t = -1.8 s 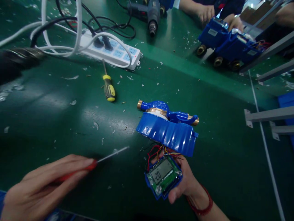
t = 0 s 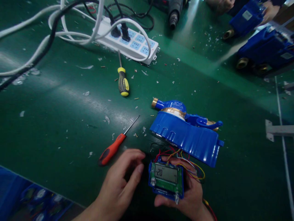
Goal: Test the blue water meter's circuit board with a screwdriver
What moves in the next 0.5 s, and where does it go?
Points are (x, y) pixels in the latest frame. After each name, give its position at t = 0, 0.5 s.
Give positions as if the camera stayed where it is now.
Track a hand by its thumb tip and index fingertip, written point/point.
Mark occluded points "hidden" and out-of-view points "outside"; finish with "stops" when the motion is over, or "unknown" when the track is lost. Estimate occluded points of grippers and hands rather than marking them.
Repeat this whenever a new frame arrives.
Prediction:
LCD circuit board in blue housing: (166, 179) (166, 185)
left hand: (140, 166)/(144, 157) (155, 167)/(151, 173)
right hand: (156, 209)/(173, 165) (155, 203)/(171, 169)

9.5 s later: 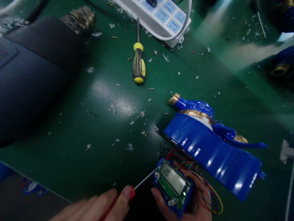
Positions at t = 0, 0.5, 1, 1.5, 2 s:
red-handled screwdriver: hidden hidden (120, 159) (123, 151) (123, 151)
LCD circuit board in blue housing: (173, 186) (174, 186) (173, 186) (177, 192) (185, 199)
right hand: (157, 185)/(182, 172) (156, 187)/(183, 174) (155, 209)/(186, 175) outside/(186, 175) outside/(187, 173)

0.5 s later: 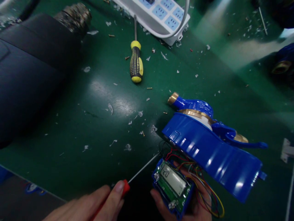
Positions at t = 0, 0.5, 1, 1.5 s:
red-handled screwdriver: hidden (119, 160) (121, 151) (121, 151)
LCD circuit board in blue housing: (173, 187) (172, 187) (176, 193) (184, 200)
right hand: (155, 188)/(182, 174) (154, 210)/(185, 176) outside/(185, 176) outside/(187, 174)

